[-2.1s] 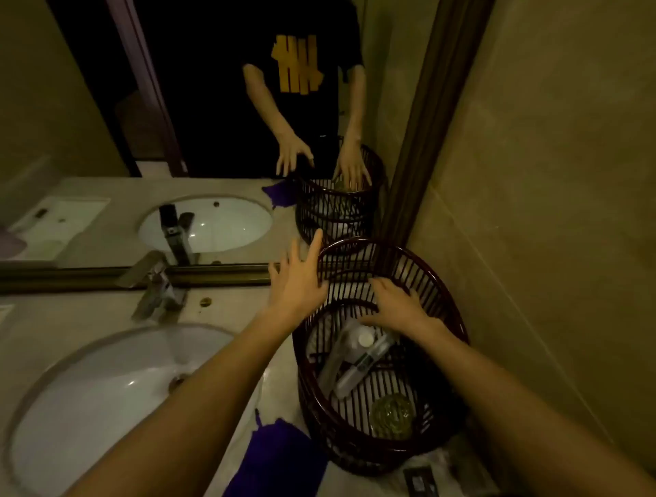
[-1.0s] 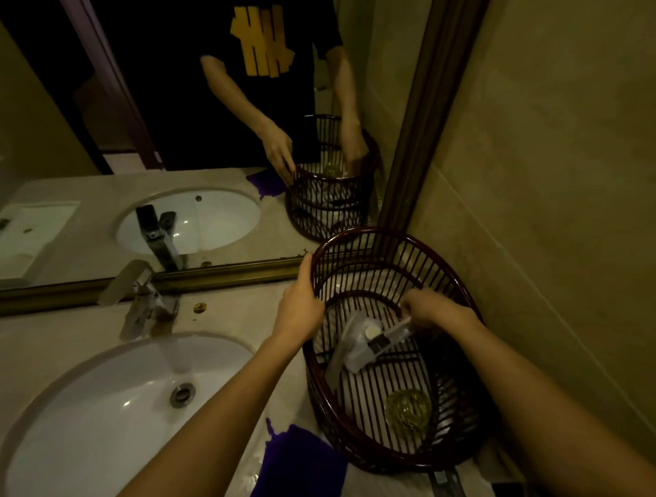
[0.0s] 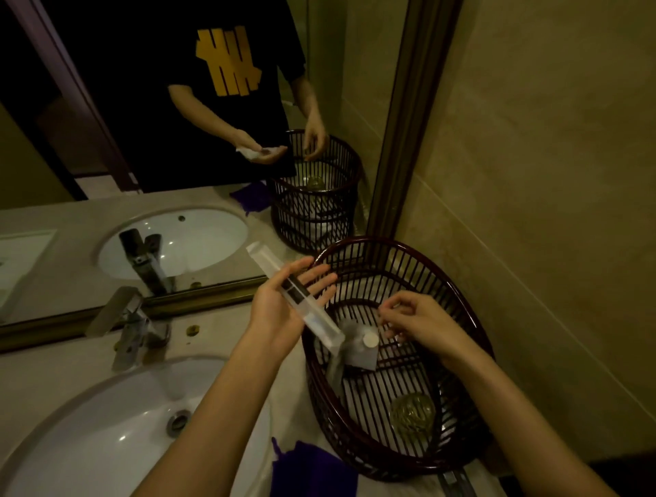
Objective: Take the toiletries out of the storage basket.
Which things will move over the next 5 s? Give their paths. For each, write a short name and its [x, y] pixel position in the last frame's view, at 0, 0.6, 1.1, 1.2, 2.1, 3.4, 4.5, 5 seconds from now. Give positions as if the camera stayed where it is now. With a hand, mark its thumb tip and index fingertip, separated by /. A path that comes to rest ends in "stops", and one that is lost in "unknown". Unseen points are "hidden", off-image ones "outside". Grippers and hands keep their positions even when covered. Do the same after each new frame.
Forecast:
long white toiletry packet with black label: [297, 295] [284, 323] [287, 319] [290, 318] [297, 336] [293, 340] [297, 332] [298, 332]
long white toiletry packet with black label: [337, 367] [342, 339] [346, 315] [360, 300] [306, 331] stops
small round white soap: [370, 339] [370, 339] [370, 339] [370, 339] [370, 339] [366, 336] [313, 301] [313, 301]
left hand: [296, 266]/[317, 263] [290, 293]/[287, 302] [297, 288]/[297, 299] [300, 286]/[304, 297] [303, 295]/[310, 296] [304, 300]/[307, 298] [303, 297]/[320, 293] [302, 293]/[319, 295]
right hand: [381, 311]/[379, 313] [329, 367]/[332, 365] [354, 331]/[350, 311] [367, 317]/[366, 301] [382, 280]/[380, 282] [366, 339]/[368, 329] [382, 288]/[382, 292] [369, 348]/[382, 340]

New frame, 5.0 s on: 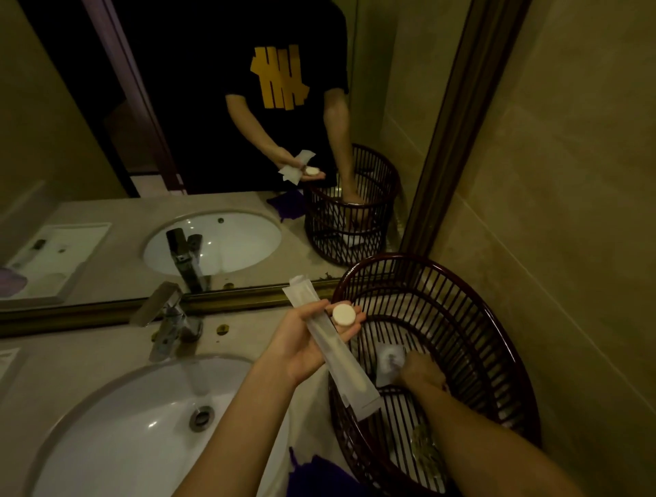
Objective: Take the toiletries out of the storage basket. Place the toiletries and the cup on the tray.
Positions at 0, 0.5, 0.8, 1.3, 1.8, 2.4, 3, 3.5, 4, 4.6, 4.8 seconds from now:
long white toiletry packet with black label: [328, 345] [329, 345] [331, 344] [332, 349] [334, 348] [309, 353] hidden hidden hidden hidden hidden
long white toiletry packet with black label: [334, 348] [334, 348] [336, 345] [341, 350] [342, 349] [319, 355] [178, 410] outside outside outside outside
small square white sachet: [390, 364] [394, 333] [368, 287] [340, 319] [341, 323] [312, 327] [162, 377] outside outside outside outside
yellow glass cup: [427, 447] [427, 447] [427, 447] [427, 447] [438, 449] [397, 367] [251, 378] outside outside outside outside
left hand: [334, 306]/[350, 309] [325, 294]/[348, 309] [317, 283]/[350, 304] [340, 311]/[345, 308] [343, 316]/[346, 311] [318, 322]/[327, 314] [163, 369]/[184, 343] outside outside outside outside
right hand: [395, 368]/[409, 361] [398, 330]/[402, 338] [380, 295]/[380, 295] [377, 306]/[390, 295] [418, 435]/[431, 402] [387, 375]/[400, 332] [253, 394]/[292, 325] outside/[58, 419] outside outside outside

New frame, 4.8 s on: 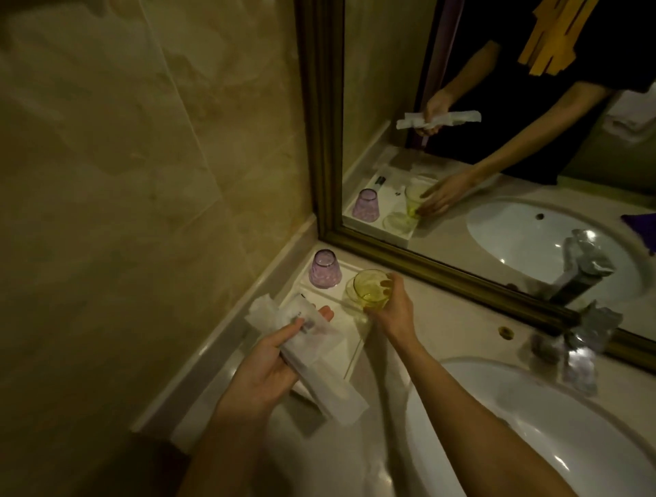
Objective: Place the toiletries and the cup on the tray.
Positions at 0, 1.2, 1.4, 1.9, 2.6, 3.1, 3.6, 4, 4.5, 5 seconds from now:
long white toiletry packet with black label: hidden hidden [284, 336] [265, 342] [299, 347] [281, 343] [286, 338] [285, 327] [263, 329] [295, 329]
long white toiletry packet with black label: [309, 363] [313, 333] [294, 338] [275, 344] [309, 348] [290, 342] [298, 335] [313, 328] [310, 342] [311, 335]
small round white soap: hidden [320, 302] [300, 311] [281, 314] [320, 318] [340, 349] hidden hidden hidden hidden
small square white sachet: [306, 328] [346, 297] [345, 332] [351, 318] [345, 325] stops
left hand: [309, 321]/[320, 312] [319, 298]/[332, 298] [297, 311]/[310, 308] [277, 316]/[292, 311] [314, 318]/[330, 312] [292, 320]/[306, 315] [299, 311]/[312, 308] [301, 306]/[312, 308] [263, 329]/[278, 311] [298, 320]/[305, 321]
right hand: [362, 312]/[386, 278] [360, 310]/[360, 319] [370, 319]/[368, 327] [329, 333]/[341, 332] [318, 321]/[325, 304] [333, 357]/[343, 339] [329, 355]/[331, 358] [323, 355]/[322, 367] [318, 369]/[317, 381] [290, 360]/[285, 371]

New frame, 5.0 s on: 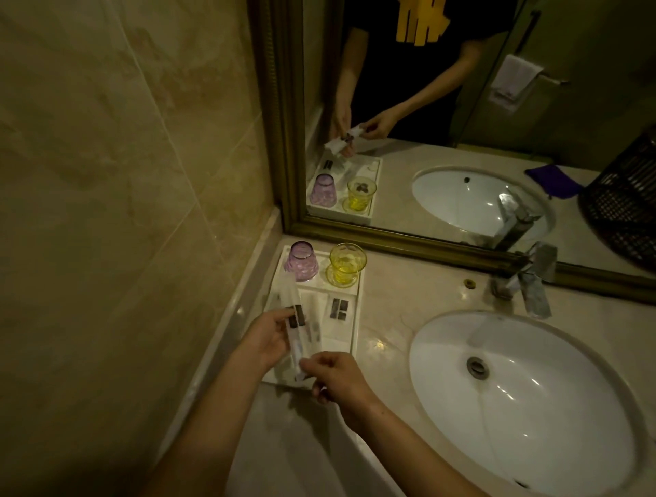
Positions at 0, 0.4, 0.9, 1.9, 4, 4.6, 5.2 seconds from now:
left hand: [296, 318]/[305, 317] [286, 348]/[283, 335] [288, 374]/[291, 345] [317, 367]/[310, 365] unknown
right hand: [303, 360]/[300, 373] [300, 360]/[306, 369] [317, 381]/[311, 354] [333, 362]/[329, 344] [320, 380]/[306, 351] [354, 355]/[344, 325] [351, 340]/[340, 319]

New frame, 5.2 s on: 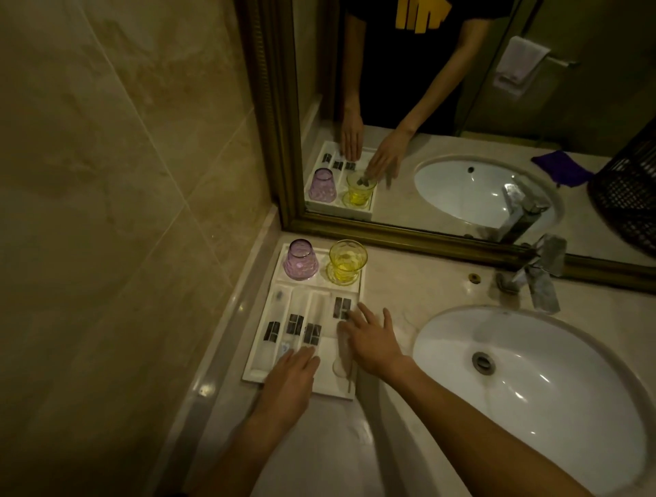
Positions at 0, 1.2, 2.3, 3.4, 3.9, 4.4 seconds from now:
long white toiletry packet with black label: [294, 327] [294, 327] [296, 331] [301, 295] stops
left hand: [305, 392]/[314, 367] [300, 393]/[306, 374] [297, 388]/[303, 370] [298, 382]/[303, 356] [306, 372]/[310, 347] [335, 265]/[326, 265]
right hand: [353, 339]/[342, 318] [353, 372]/[341, 363] [366, 352]/[346, 322] [342, 366]/[313, 337] [343, 352]/[318, 325] [406, 324]/[397, 304]

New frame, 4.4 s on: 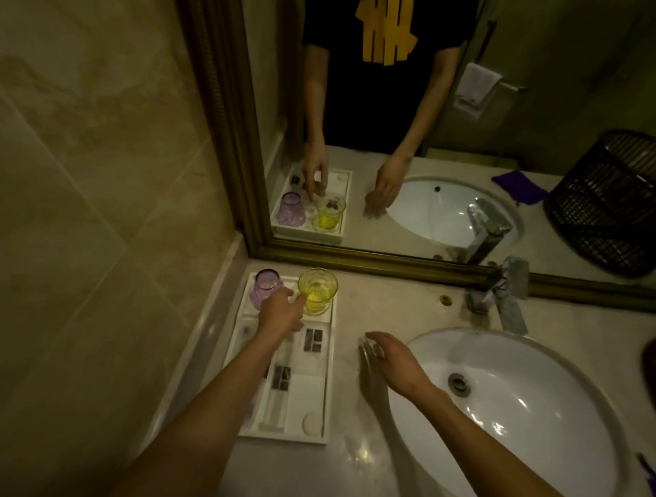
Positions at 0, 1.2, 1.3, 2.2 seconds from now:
left hand: [304, 296]/[295, 296] [282, 376]/[286, 345] [281, 391]/[286, 357] [278, 385]/[286, 350]
right hand: [379, 355]/[369, 334] [312, 297]/[317, 269] [310, 303]/[312, 273] [303, 305]/[311, 265]

